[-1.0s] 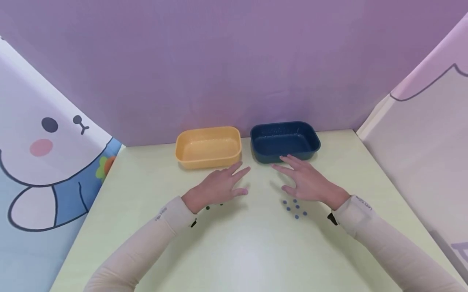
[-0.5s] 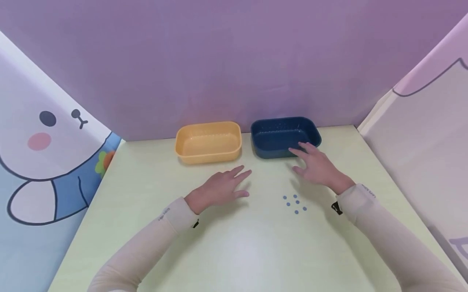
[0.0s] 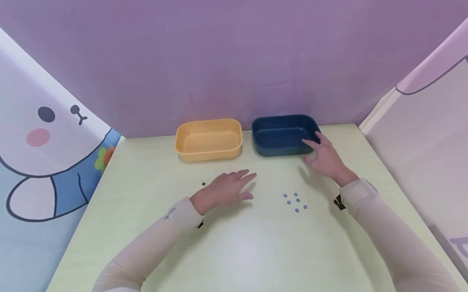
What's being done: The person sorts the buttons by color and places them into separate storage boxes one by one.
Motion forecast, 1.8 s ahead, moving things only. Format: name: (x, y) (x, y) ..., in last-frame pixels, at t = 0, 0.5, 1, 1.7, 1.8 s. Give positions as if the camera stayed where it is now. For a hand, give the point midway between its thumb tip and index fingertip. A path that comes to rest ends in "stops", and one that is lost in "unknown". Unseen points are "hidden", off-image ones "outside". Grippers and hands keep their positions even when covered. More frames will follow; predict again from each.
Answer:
right hand: (303, 148) (305, 140) (312, 135) stops

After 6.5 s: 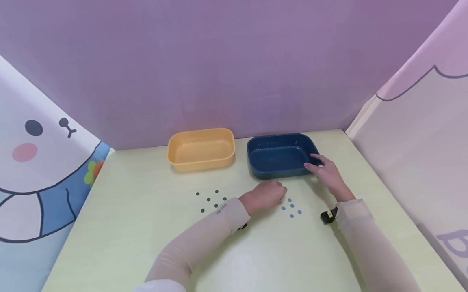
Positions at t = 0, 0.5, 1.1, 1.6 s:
small blue button: (282, 200) (284, 196) (280, 166) (277, 157)
left hand: (279, 200) (281, 199) (280, 168) (276, 156)

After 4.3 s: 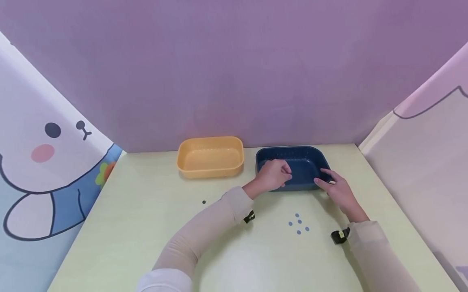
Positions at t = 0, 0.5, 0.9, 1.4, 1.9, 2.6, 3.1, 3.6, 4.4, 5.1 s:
small blue button: (297, 215) (297, 215) (297, 215) (298, 215) (298, 215) (298, 215) (300, 209) (304, 202) (304, 185) (296, 173)
left hand: (291, 177) (299, 190) (302, 206) (301, 216) (298, 216) (295, 216) (300, 211) (304, 203) (305, 185) (296, 171)

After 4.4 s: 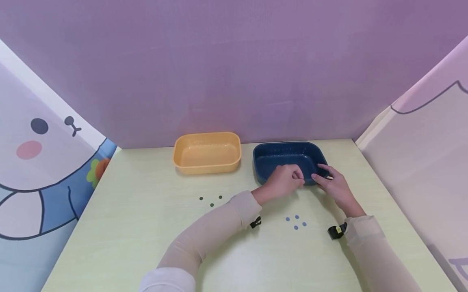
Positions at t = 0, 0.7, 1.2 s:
small blue button: (303, 182) (294, 169) (289, 166)
left hand: (303, 182) (294, 167) (288, 163)

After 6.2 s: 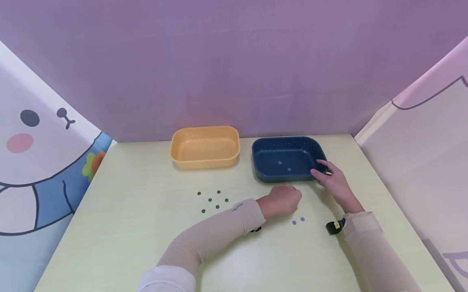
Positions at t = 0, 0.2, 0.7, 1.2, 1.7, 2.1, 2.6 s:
small blue button: (296, 209) (297, 208) (300, 200) (302, 190) (300, 177) (297, 166) (290, 157)
left hand: (292, 206) (293, 206) (300, 200) (302, 190) (300, 177) (296, 165) (289, 158)

